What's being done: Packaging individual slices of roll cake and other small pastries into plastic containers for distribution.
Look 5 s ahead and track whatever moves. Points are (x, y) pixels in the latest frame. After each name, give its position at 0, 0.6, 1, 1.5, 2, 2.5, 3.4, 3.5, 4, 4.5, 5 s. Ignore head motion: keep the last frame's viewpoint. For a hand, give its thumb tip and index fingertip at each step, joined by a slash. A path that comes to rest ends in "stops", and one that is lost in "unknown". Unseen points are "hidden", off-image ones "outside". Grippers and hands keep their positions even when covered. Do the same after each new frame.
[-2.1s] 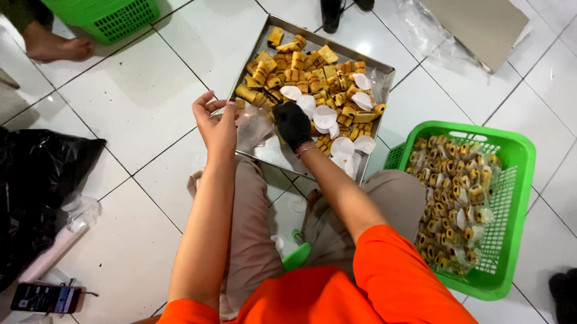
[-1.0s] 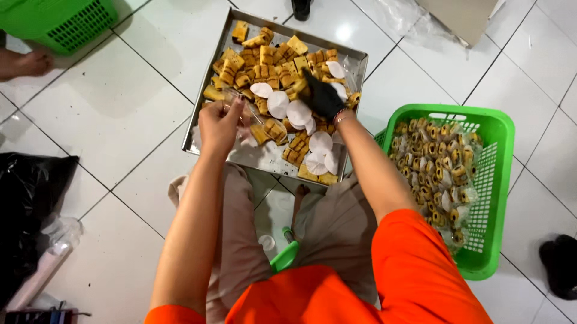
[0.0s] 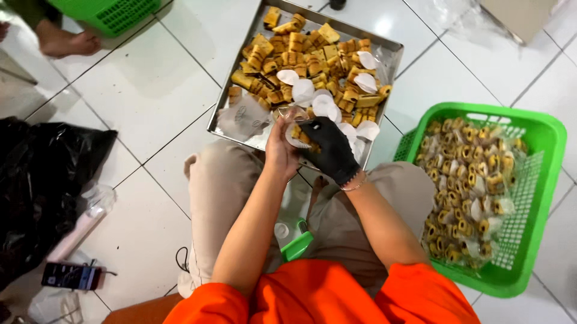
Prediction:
golden roll cake slice: (302, 133) (318, 116) (297, 117) (281, 120) hidden hidden (298, 146) stops
golden roll cake slice: hidden hidden hidden hidden hidden hidden (344, 65) (348, 81) (340, 106) (323, 117) (323, 114)
small clear plastic bag: (290, 121) (303, 118) (297, 117) (281, 121) hidden hidden (298, 146) stops
small clear plastic bag: hidden hidden hidden hidden (233, 118) (250, 110) (233, 115) (234, 126) (251, 122) (258, 121) (296, 113)
left hand: (282, 117)/(296, 111) (286, 122)/(298, 129) (315, 128)/(310, 127) (170, 124)/(166, 116) (191, 116)/(190, 113) (268, 117)/(241, 113) (229, 114)/(228, 131) (225, 113)/(228, 133) (242, 111)/(244, 125) (246, 115)/(255, 127) (276, 110)/(288, 116)
right hand: (291, 148)/(299, 125) (319, 122)/(329, 102) (320, 116)/(323, 115) (274, 117)/(279, 110) (273, 109)/(274, 107) (285, 117)/(283, 113) (338, 68)/(340, 64) (344, 84)/(346, 81) (336, 112)/(338, 100) (320, 124)/(327, 107) (320, 127)/(331, 111)

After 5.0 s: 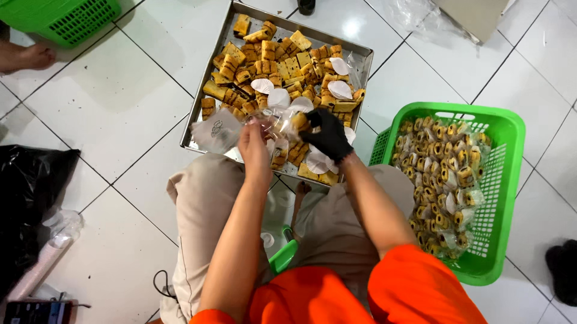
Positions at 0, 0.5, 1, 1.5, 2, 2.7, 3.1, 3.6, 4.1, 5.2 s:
golden roll cake slice: (300, 121) (289, 147) (299, 133) (284, 123) (260, 130) hidden hidden (262, 153) stops
golden roll cake slice: hidden hidden hidden hidden hidden hidden hidden (324, 85) (299, 108) (287, 134)
small clear plastic bag: (273, 124) (285, 134) (281, 130) (284, 123) (260, 132) hidden hidden (262, 153) stops
small clear plastic bag: hidden hidden hidden hidden hidden (215, 129) (220, 128) (180, 137) stops
white paper liner: (298, 108) (283, 151) (290, 126) (281, 116) hidden hidden hidden hidden hidden hidden
left hand: (252, 121)/(265, 126) (265, 121)/(278, 121) (257, 125)/(267, 128) (291, 130)/(273, 117) (130, 140)/(130, 136) (146, 132)/(147, 129) (209, 129)/(192, 125) (170, 124)/(186, 139) (166, 126)/(178, 142) (168, 128)/(184, 147)
right hand: (297, 134)/(307, 118) (277, 155)/(284, 139) (292, 141)/(302, 122) (308, 123)/(308, 120) (256, 131)/(261, 123) (216, 109)/(226, 106) (229, 131)/(231, 134) (314, 98)/(325, 90) (298, 116)/(303, 99) (286, 143)/(284, 125)

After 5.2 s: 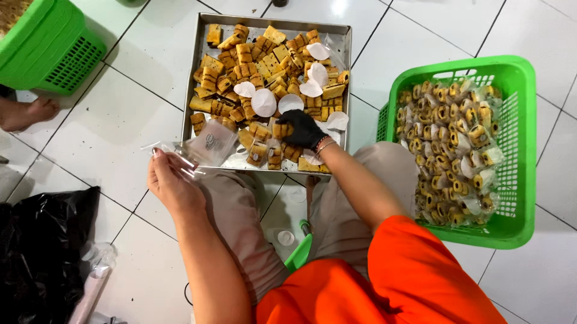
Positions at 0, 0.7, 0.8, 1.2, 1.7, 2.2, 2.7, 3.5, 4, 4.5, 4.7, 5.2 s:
golden roll cake slice: (282, 130) (273, 145) (271, 146) (259, 147) (277, 131) (256, 133) (274, 148) hidden hidden (258, 128) stops
golden roll cake slice: hidden hidden hidden hidden hidden hidden hidden hidden hidden hidden (287, 87) (281, 98)
small clear plastic bag: (176, 157) (253, 140) (253, 140) (248, 142) (248, 135) (256, 132) (274, 150) hidden hidden (258, 128) stops
small clear plastic bag: hidden hidden hidden hidden hidden hidden hidden (221, 142) (220, 146) (193, 153) (195, 152) (184, 166)
white paper liner: hidden hidden hidden hidden (263, 126) (248, 127) hidden hidden hidden hidden hidden hidden
left hand: (157, 151)/(176, 165) (229, 136)/(243, 138) (229, 137)/(243, 137) (225, 140)/(238, 139) (226, 144)/(238, 136) (262, 139)/(250, 136) (181, 154)/(167, 141) (137, 164)/(139, 158) (194, 153)/(170, 144) (169, 145)/(185, 161) (168, 146)/(180, 154) (156, 150)/(169, 167)
right hand: (283, 139)/(277, 121) (262, 158)/(263, 139) (262, 155)/(263, 138) (259, 159)/(255, 137) (273, 141)/(277, 122) (280, 129)/(280, 121) (275, 157)/(274, 149) (236, 142)/(241, 126) (226, 138)/(225, 137) (285, 88)/(298, 81) (284, 96)/(301, 92) (275, 91)/(292, 100)

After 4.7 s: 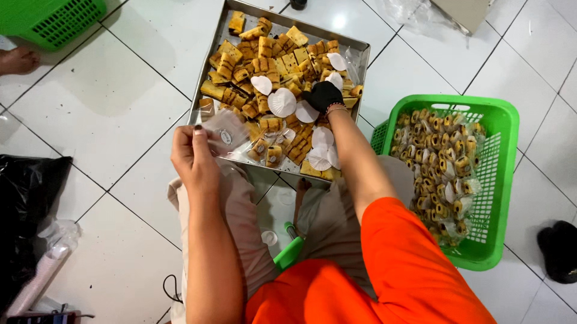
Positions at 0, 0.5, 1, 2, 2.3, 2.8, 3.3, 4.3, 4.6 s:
golden roll cake slice: (307, 89) (299, 98) (319, 138) (324, 163) (333, 160) (268, 136) (251, 149) (241, 151) (241, 151)
small clear plastic bag: (223, 137) (210, 150) (208, 166) (296, 145) (306, 144) (269, 131) (249, 150) (241, 151) (241, 151)
small clear plastic bag: hidden hidden hidden hidden hidden hidden (207, 151) (206, 131) (196, 148)
white paper liner: (307, 112) (307, 112) (315, 122) (316, 161) (323, 162) (266, 130) hidden hidden hidden
left hand: (196, 126)/(206, 136) (184, 128)/(195, 148) (184, 134)/(199, 149) (282, 134)/(295, 141) (289, 136)/(300, 138) (287, 147)/(273, 133) (165, 145)/(158, 139) (211, 131)/(211, 145) (172, 131)/(190, 149)
right hand: (300, 97)/(315, 97) (292, 91)/(305, 102) (317, 144)/(318, 123) (315, 170)/(326, 150) (331, 167)/(342, 152) (297, 126)/(302, 126) (249, 152)/(254, 146) (274, 109)/(273, 94) (299, 100)/(300, 88)

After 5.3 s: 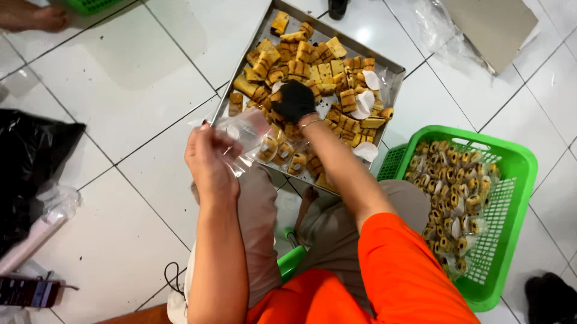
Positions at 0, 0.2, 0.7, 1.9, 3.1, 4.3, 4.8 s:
golden roll cake slice: (277, 97) (293, 96) (275, 91) (334, 151) (367, 143) (314, 130) (286, 152)
small clear plastic bag: (236, 146) (233, 136) (222, 151) (323, 120) (338, 135) (317, 132) (281, 150)
white paper liner: (278, 87) (278, 87) (277, 96) (325, 156) (367, 134) (317, 122) hidden
left hand: (207, 121)/(215, 138) (205, 121)/(211, 142) (189, 127)/(207, 149) (295, 121)/(309, 117) (299, 128)/(316, 124) (330, 149)/(322, 137) (221, 129)/(217, 124)
right hand: (268, 105)/(280, 92) (286, 103)/(295, 89) (268, 97)/(280, 82) (323, 157)/(338, 133) (361, 154)/(387, 135) (342, 129)/(345, 118) (281, 159)/(289, 148)

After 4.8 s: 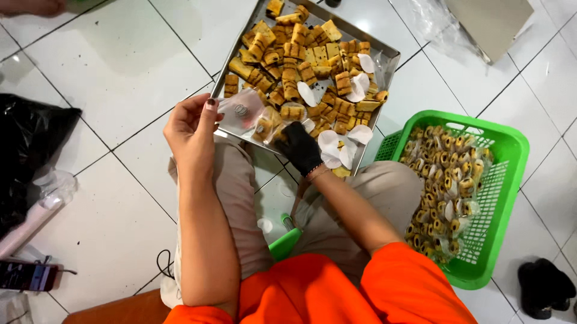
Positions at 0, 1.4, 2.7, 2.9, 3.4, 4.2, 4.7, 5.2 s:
golden roll cake slice: hidden (301, 72) (314, 107) (307, 104) (351, 136) (350, 121) (373, 117) (354, 103)
small clear plastic bag: (241, 112) (256, 83) (307, 90) (305, 95) (305, 81) (340, 104) (345, 105) (352, 98)
left hand: (212, 102)/(208, 98) (264, 95)/(251, 107) (301, 76)/(292, 85) (292, 80)/(288, 80) (297, 69)/(297, 86) (333, 102)/(340, 107) (319, 88)/(324, 90) (357, 111)/(343, 102)
right hand: (276, 142)/(283, 131) (295, 75)/(307, 65) (316, 108)/(313, 104) (305, 112)/(308, 103) (344, 139)/(355, 128) (343, 128)/(354, 105) (357, 126)/(382, 106) (368, 111)/(377, 108)

